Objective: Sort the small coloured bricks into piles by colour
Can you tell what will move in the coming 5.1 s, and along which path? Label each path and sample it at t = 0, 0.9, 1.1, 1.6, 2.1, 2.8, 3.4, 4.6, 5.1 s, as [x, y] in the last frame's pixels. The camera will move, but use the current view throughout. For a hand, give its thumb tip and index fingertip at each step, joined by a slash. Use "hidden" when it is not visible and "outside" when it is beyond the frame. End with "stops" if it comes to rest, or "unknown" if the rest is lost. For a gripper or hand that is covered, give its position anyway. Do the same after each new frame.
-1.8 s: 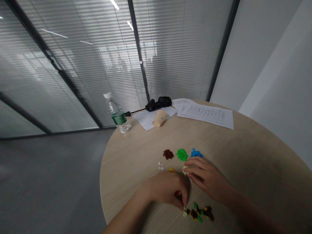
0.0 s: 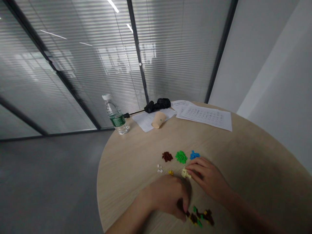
small cream brick: hidden [181, 208] [181, 208] [181, 208] [181, 208] [181, 208] [181, 208] [182, 207] [182, 201]
small cream brick: hidden [184, 201] [184, 201] [185, 200] [185, 200] [188, 190] [191, 182] [187, 172] hidden
small white brick: hidden hidden [182, 195] hidden hidden hidden [161, 167] [161, 168] hidden
left hand: [187, 225]/[186, 216] [182, 201]/[183, 201] [179, 196]/[182, 197] [180, 192]/[182, 193] [170, 173]/[172, 173] [160, 165]/[160, 165] [157, 165]/[159, 167] [180, 209]/[184, 209] [177, 199]/[181, 205]
right hand: [189, 170]/[185, 172] [192, 192]/[192, 197] [188, 197]/[188, 204] [188, 200]/[188, 203] [186, 199]/[187, 206] [200, 195]/[199, 201] [193, 181]/[191, 185] [190, 171]/[187, 174] [190, 198]/[189, 205]

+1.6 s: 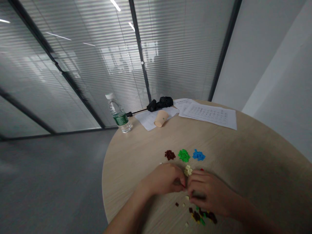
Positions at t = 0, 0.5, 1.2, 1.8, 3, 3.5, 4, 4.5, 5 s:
small cream brick: [184, 205] [184, 205] [184, 205] [184, 205] [185, 204] [184, 198] [186, 177] hidden hidden
small cream brick: [187, 224] [187, 224] [187, 224] [187, 224] [187, 224] [187, 224] [187, 224] [193, 176] [191, 169]
small cream brick: [187, 198] [188, 198] [191, 187] [194, 180] [190, 170] hidden hidden hidden hidden
left hand: [182, 189]/[185, 191] [172, 171]/[174, 171] [163, 163]/[163, 163] [160, 163]/[162, 165] [183, 206]/[187, 206] [180, 197]/[183, 202] [181, 178]/[184, 180] [183, 170]/[184, 171] [178, 169]/[179, 170]
right hand: [191, 198]/[191, 201] [188, 197]/[189, 204] [202, 193]/[201, 199] [196, 179]/[193, 183] [193, 170]/[189, 172] [192, 196]/[192, 203] [183, 222]/[190, 227] [194, 178]/[194, 183] [193, 169]/[191, 173]

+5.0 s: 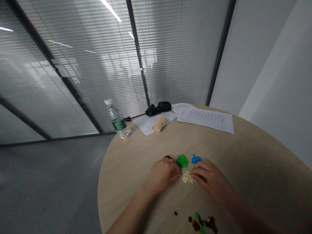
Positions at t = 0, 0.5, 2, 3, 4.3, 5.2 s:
small brown square brick: [175, 213] [175, 213] [175, 213] [175, 213] [175, 212] [190, 173]
small brown brick: [190, 219] [190, 219] [191, 217] [164, 159] hidden hidden
left hand: [177, 175]/[178, 176] [185, 195]/[188, 194] [188, 217]/[191, 220] [162, 161]/[164, 162] [178, 172]/[178, 173] [186, 174]/[184, 175]
right hand: [192, 175]/[190, 179] [195, 175]/[194, 180] [203, 206]/[205, 209] [200, 196]/[202, 200] [174, 216]/[177, 220] [194, 173]/[192, 177]

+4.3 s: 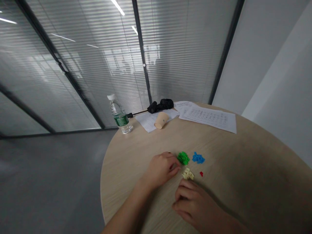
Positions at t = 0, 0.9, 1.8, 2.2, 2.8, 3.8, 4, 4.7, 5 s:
small brown square brick: [174, 206] [190, 170] [168, 156] hidden hidden hidden hidden hidden hidden
small green brick: [196, 211] [196, 211] [196, 211] [196, 211] [193, 209] [185, 159] [183, 158] hidden hidden
left hand: [178, 168]/[179, 169] [186, 170]/[184, 172] [166, 156]/[169, 155] [170, 156]/[171, 156] [175, 163]/[177, 159] [185, 161]/[185, 160] [182, 158]/[183, 156] [182, 160]/[183, 156] [184, 163]/[185, 159]
right hand: [173, 210]/[176, 214] [194, 170]/[192, 174] [198, 177]/[195, 180] [200, 206]/[194, 212] [197, 207]/[192, 213] [202, 168]/[196, 167] [201, 174]/[199, 178] [209, 216]/[207, 218] [208, 212]/[207, 215]

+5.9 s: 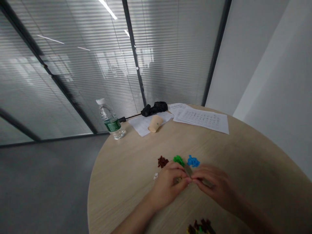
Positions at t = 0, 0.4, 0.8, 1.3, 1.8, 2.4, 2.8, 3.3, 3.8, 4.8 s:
small yellow brick: [191, 179] [217, 188] [217, 188] [193, 186] [175, 176] [169, 175] [168, 175] [167, 174] [167, 173] hidden
small brown brick: hidden hidden hidden hidden hidden [197, 224] [195, 224] [190, 184] [163, 158] hidden
small brown brick: hidden hidden hidden hidden hidden hidden hidden [200, 228] [200, 228] [198, 220]
left hand: [190, 180]/[190, 186] [183, 174]/[184, 176] [179, 171]/[180, 172] [192, 187]/[192, 183] [176, 175]/[176, 177] [168, 176]/[168, 177] [172, 172]/[172, 174] [192, 190]/[190, 186] [164, 157]/[165, 159] [168, 161]/[169, 163]
right hand: [194, 179]/[193, 185] [205, 173]/[204, 177] [223, 192]/[222, 191] [188, 180]/[191, 187] [193, 195]/[189, 192] [207, 221]/[206, 221] [198, 223]/[196, 228] [191, 185]/[191, 189] [194, 190]/[187, 183] [202, 226]/[200, 223]

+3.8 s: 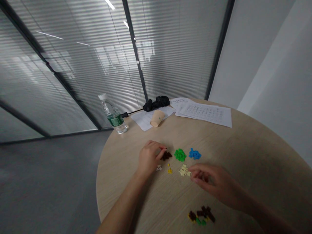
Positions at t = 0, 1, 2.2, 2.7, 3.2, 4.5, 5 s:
small brown brick: [199, 213] [198, 206] [162, 154] hidden hidden hidden hidden
left hand: [166, 150]/[167, 151] [169, 153]/[170, 155] [160, 153]/[159, 155] [157, 152]/[156, 156] [168, 162]/[168, 147] [189, 178]/[186, 167] [193, 178]/[191, 172]
right hand: [195, 180]/[188, 173] [202, 211]/[200, 209] [196, 173]/[193, 176] [208, 196]/[204, 197] [217, 217]/[204, 206] [192, 176]/[193, 176] [188, 172]/[189, 176]

